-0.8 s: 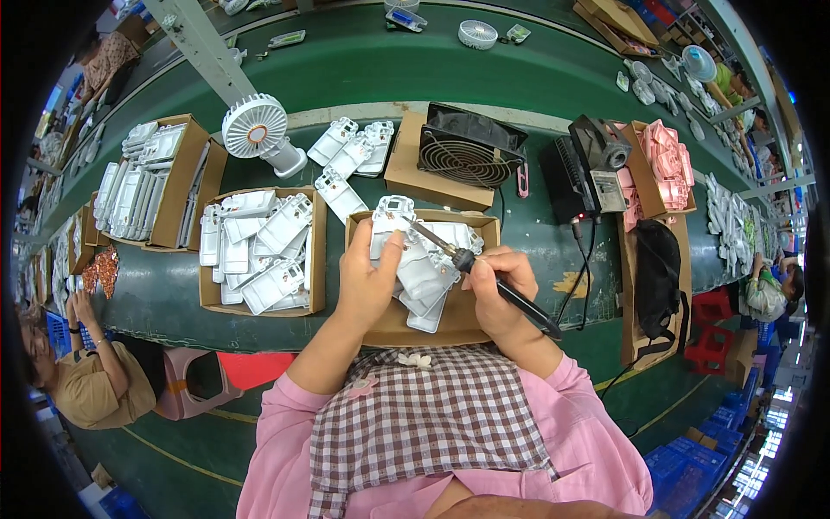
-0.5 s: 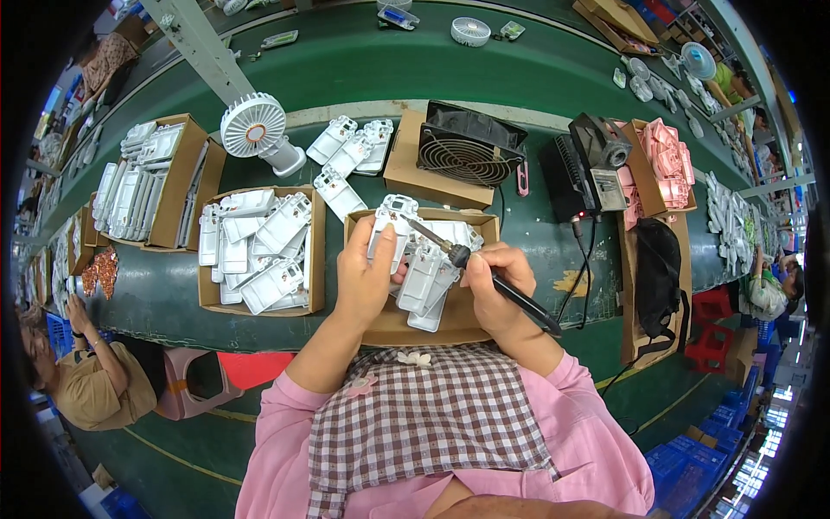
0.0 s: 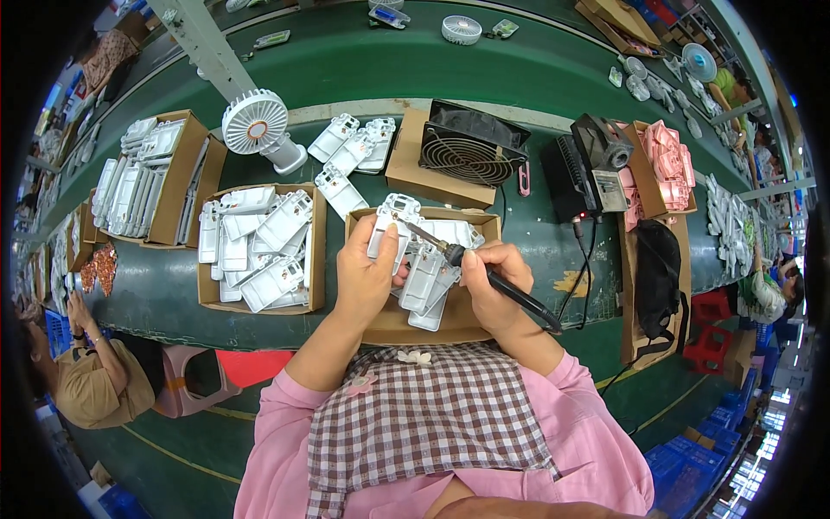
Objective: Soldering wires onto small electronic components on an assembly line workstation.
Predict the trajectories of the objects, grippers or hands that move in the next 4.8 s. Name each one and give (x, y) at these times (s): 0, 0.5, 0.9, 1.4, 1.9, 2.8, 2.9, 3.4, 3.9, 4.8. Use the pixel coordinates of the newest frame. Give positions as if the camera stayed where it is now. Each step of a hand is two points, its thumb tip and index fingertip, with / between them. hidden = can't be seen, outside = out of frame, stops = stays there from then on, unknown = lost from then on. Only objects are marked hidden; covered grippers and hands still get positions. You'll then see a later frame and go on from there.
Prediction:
black-handled soldering iron: (477, 267) (477, 265) (477, 265) (501, 270) (496, 267) (496, 264) (495, 264) (505, 266) (511, 262) (511, 263)
bunch of white plastic casings: (351, 154) (351, 154) (351, 154) (351, 154) (351, 154) (367, 142) (366, 141) (355, 140) (139, 312) (133, 271)
left hand: (394, 228)/(400, 223) (395, 229)/(400, 225) (398, 231)/(402, 227) (408, 234)/(406, 229) (331, 198)/(325, 170) (388, 135)/(369, 144) (384, 135)/(371, 141) (367, 133)/(362, 129) (145, 305)/(135, 297) (144, 292)/(142, 292)
right hand: (463, 258)/(473, 259) (464, 258)/(474, 259) (464, 257)/(474, 258) (494, 260)/(501, 261) (491, 261)/(498, 258) (493, 261)/(500, 258) (493, 260)/(500, 257) (508, 260)/(509, 257) (521, 255)/(515, 255) (518, 253)/(520, 256)

